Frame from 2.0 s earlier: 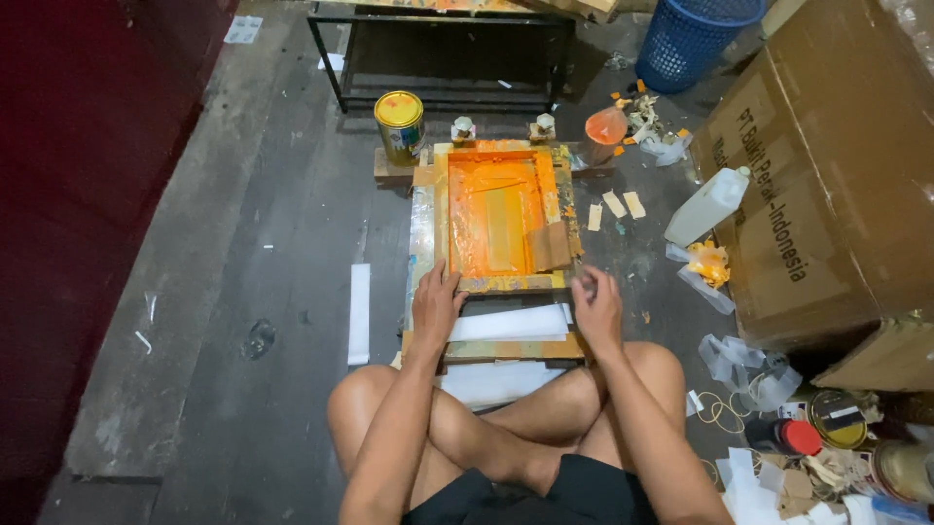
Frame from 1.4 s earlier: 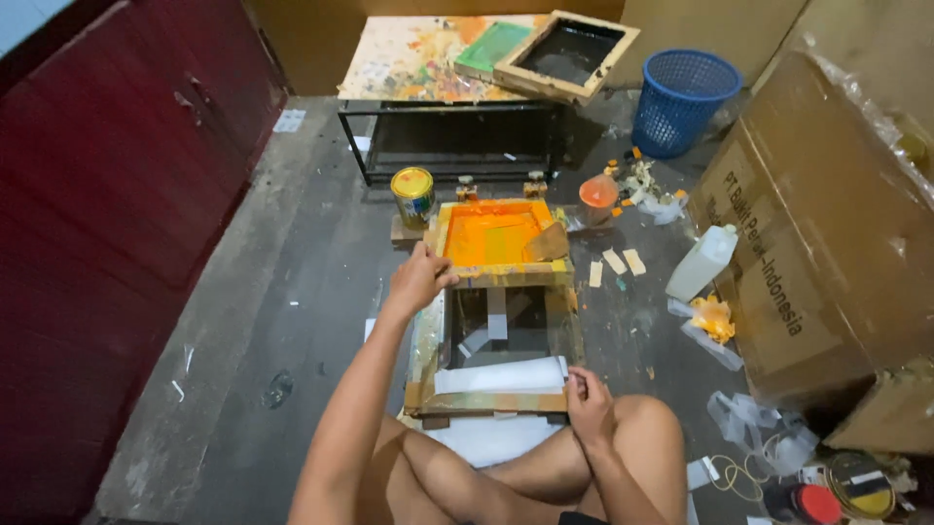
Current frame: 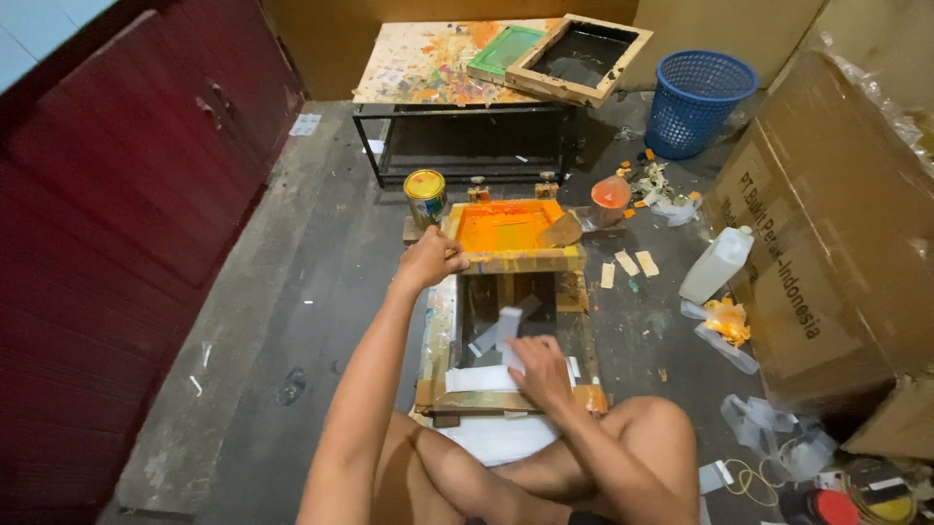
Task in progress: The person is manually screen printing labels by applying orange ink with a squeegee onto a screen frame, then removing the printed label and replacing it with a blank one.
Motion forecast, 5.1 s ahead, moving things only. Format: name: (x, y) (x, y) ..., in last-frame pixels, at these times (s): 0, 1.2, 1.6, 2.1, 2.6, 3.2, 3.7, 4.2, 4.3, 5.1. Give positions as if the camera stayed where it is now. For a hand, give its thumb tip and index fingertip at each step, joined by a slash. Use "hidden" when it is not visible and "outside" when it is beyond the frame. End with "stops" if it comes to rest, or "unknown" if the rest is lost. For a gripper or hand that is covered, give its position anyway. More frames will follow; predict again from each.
wooden screen frame with orange ink: (515, 233) (512, 261) (503, 261) stops
translucent white label strip: (508, 335) (446, 384) (389, 327) (367, 336) (371, 337) (379, 341) (381, 360) stops
left hand: (463, 264)/(460, 254) (457, 320)/(460, 315) (370, 360)/(374, 354) (357, 376)/(349, 362) (363, 376)/(360, 363) (369, 380)/(364, 366) (361, 378)/(351, 360) (375, 363)/(365, 352) (427, 372)/(420, 347) (466, 376)/(466, 354)
right hand: (513, 370)/(506, 340) (468, 376)/(472, 372) (399, 306)/(406, 301) (369, 304)/(370, 302) (370, 298)/(374, 299) (372, 298)/(381, 291) (378, 303)/(382, 293) (545, 388)/(539, 366) (531, 390)/(527, 361) (521, 370)/(521, 350)

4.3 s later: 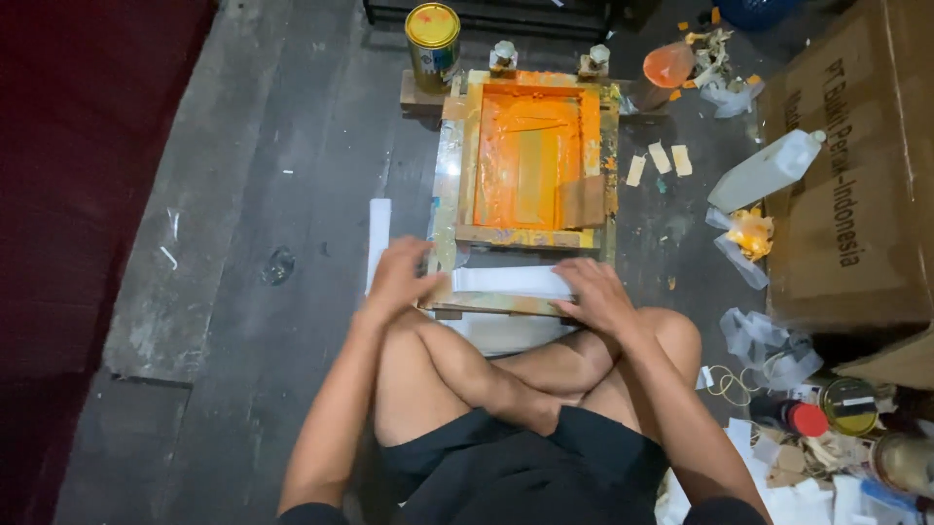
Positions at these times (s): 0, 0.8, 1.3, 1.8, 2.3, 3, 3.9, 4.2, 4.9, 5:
wooden screen frame with orange ink: (531, 160) (531, 160) (531, 160) (531, 160) (531, 160) (539, 156) (560, 98) (551, 90) stops
translucent white label strip: hidden hidden (520, 269) (532, 283) (588, 262) (606, 333) (545, 247) (538, 208) (538, 186) (537, 184)
left hand: (441, 277)/(433, 247) (483, 281)/(484, 258) (483, 282)/(483, 256) (505, 275)/(501, 275) (513, 285)/(514, 274) (486, 241)/(483, 223) (495, 137)/(488, 115) (488, 127)/(482, 104) stops
right hand: (555, 304)/(554, 272) (546, 280)/(547, 259) (556, 278)/(563, 276) (567, 288)/(565, 280) (607, 257)/(652, 224) (620, 318)/(631, 284) (550, 223)/(542, 197) (550, 192)/(554, 174) (536, 230)/(523, 210) (536, 226)/(521, 207)

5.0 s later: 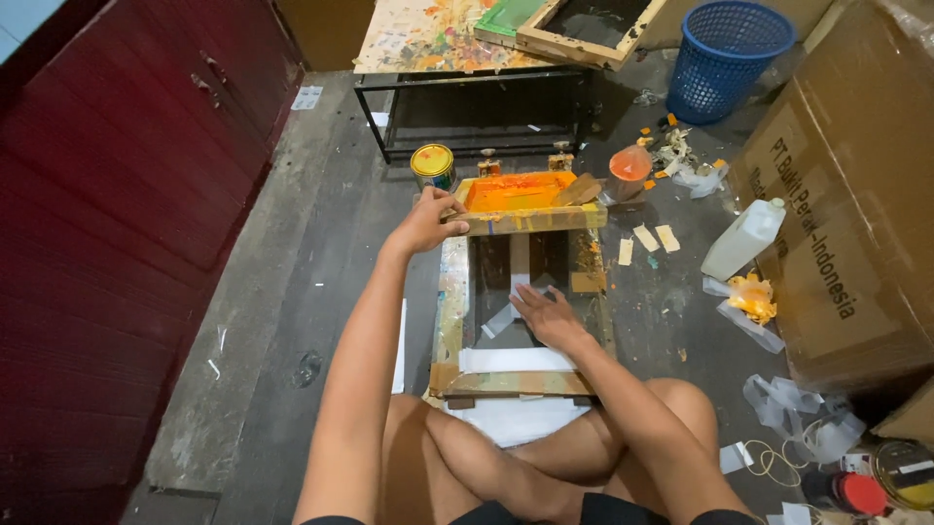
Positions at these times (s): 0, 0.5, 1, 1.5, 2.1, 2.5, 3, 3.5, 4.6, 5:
wooden screen frame with orange ink: (527, 200) (529, 202) (525, 206) (526, 208) (528, 239) (523, 257) stops
wooden squeegee: (579, 191) (579, 191) (579, 191) (579, 191) (579, 191) (579, 191) (579, 191) (544, 281) (518, 194) (514, 194)
left hand: (468, 230)/(465, 215) (469, 234)/(465, 219) (468, 237)/(466, 223) (470, 243)/(467, 228) (478, 306)/(476, 288) (475, 332)/(473, 318) (481, 319)/(477, 307) (501, 317)/(488, 284) (511, 216)/(513, 209) (506, 206)/(511, 209)
right hand: (524, 312)/(511, 298) (526, 309)/(512, 294) (526, 309)/(512, 295) (537, 315)/(523, 298) (599, 361)/(592, 344) (603, 359)/(595, 345) (586, 305)/(602, 284) (551, 296)/(560, 278) (525, 214)/(522, 212) (518, 208)/(516, 212)

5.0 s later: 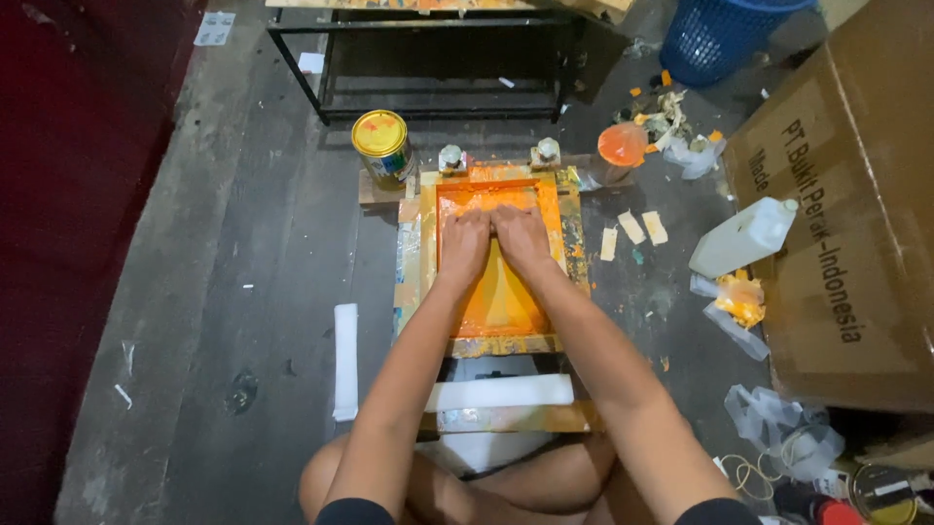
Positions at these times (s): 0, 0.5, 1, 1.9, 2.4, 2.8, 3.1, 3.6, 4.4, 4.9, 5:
wooden squeegee: (493, 219) (509, 292) (529, 471) (534, 515) outside outside (524, 519) (517, 466) (508, 250) (501, 232) (503, 255)
left hand: (482, 224)/(487, 228) (488, 264)/(493, 266) (497, 346)/(503, 354) (493, 368)/(493, 366) (490, 376)/(496, 374) (494, 374)/(502, 383) (488, 366)/(498, 379) (490, 363)/(491, 364) (479, 250)/(484, 243) (481, 239)/(485, 238) (480, 251)/(485, 251)
right hand: (496, 222)/(493, 226) (505, 264)/(500, 268) (519, 351)/(515, 360) (521, 363)/(512, 355) (518, 368)/(513, 368) (520, 368)/(511, 368) (516, 367)/(508, 369) (518, 362)/(508, 364) (501, 249)/(485, 240) (498, 236)/(489, 234) (500, 249)/(490, 250)

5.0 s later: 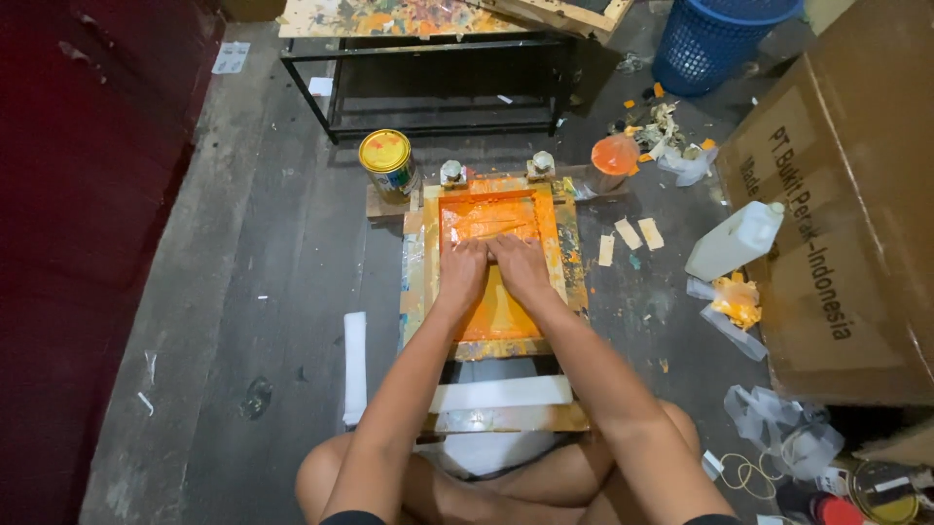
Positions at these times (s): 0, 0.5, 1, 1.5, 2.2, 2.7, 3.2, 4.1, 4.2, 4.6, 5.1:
wooden squeegee: (490, 248) (499, 334) (502, 353) (506, 357) (505, 359) (504, 359) (503, 361) (497, 299) (496, 278) (488, 237) (494, 257)
left hand: (479, 254)/(483, 254) (489, 338)/(489, 339) (492, 352)/(493, 354) (490, 360)/(493, 357) (490, 361)/(493, 358) (491, 363)/(495, 360) (493, 364)/(495, 365) (488, 301)/(492, 305) (487, 282)/(492, 282) (481, 243)/(483, 242) (483, 260)/(486, 260)
right hand: (498, 252)/(489, 253) (505, 345)/(494, 323) (516, 355)/(503, 361) (520, 360)/(509, 361) (522, 367)/(506, 365) (518, 367)/(505, 369) (518, 368)/(503, 367) (519, 314)/(494, 300) (511, 289)/(495, 280) (495, 243)/(488, 239) (501, 259)/(491, 262)

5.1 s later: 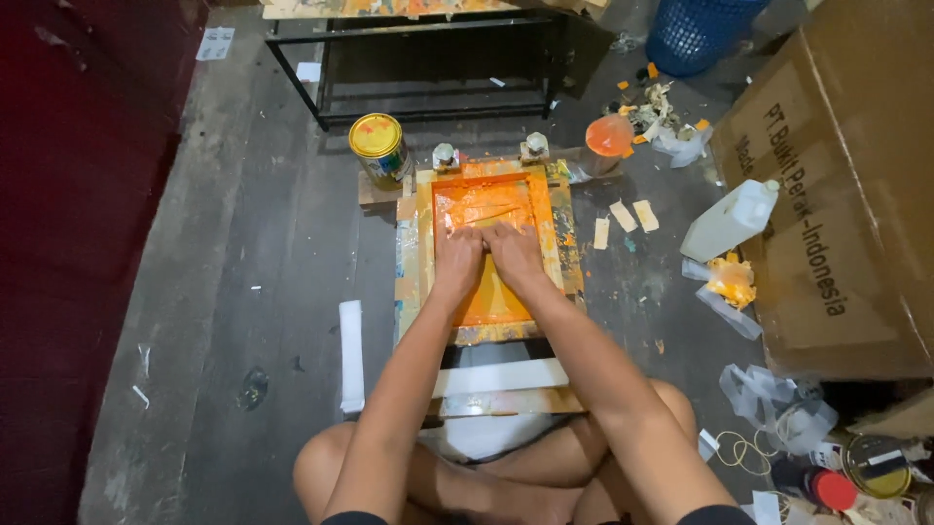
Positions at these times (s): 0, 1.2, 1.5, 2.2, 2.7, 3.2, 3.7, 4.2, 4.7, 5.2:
wooden squeegee: (486, 238) (501, 348) (502, 350) (500, 349) (500, 348) (497, 348) (495, 345) (495, 321) (488, 228) (486, 235)
left hand: (475, 241)/(478, 242) (485, 353)/(488, 351) (484, 352)/(489, 352) (485, 351)/(489, 350) (485, 351)/(489, 351) (485, 352)/(492, 351) (485, 353)/(489, 350) (480, 336)/(482, 333) (479, 234)/(483, 234) (477, 240)/(483, 244)
right hand: (492, 240)/(483, 243) (511, 355)/(501, 355) (511, 355)/(505, 361) (511, 357)/(505, 362) (511, 353)/(506, 358) (507, 353)/(501, 356) (506, 351)/(499, 349) (515, 331)/(506, 326) (490, 237)/(484, 233) (495, 238)/(488, 239)

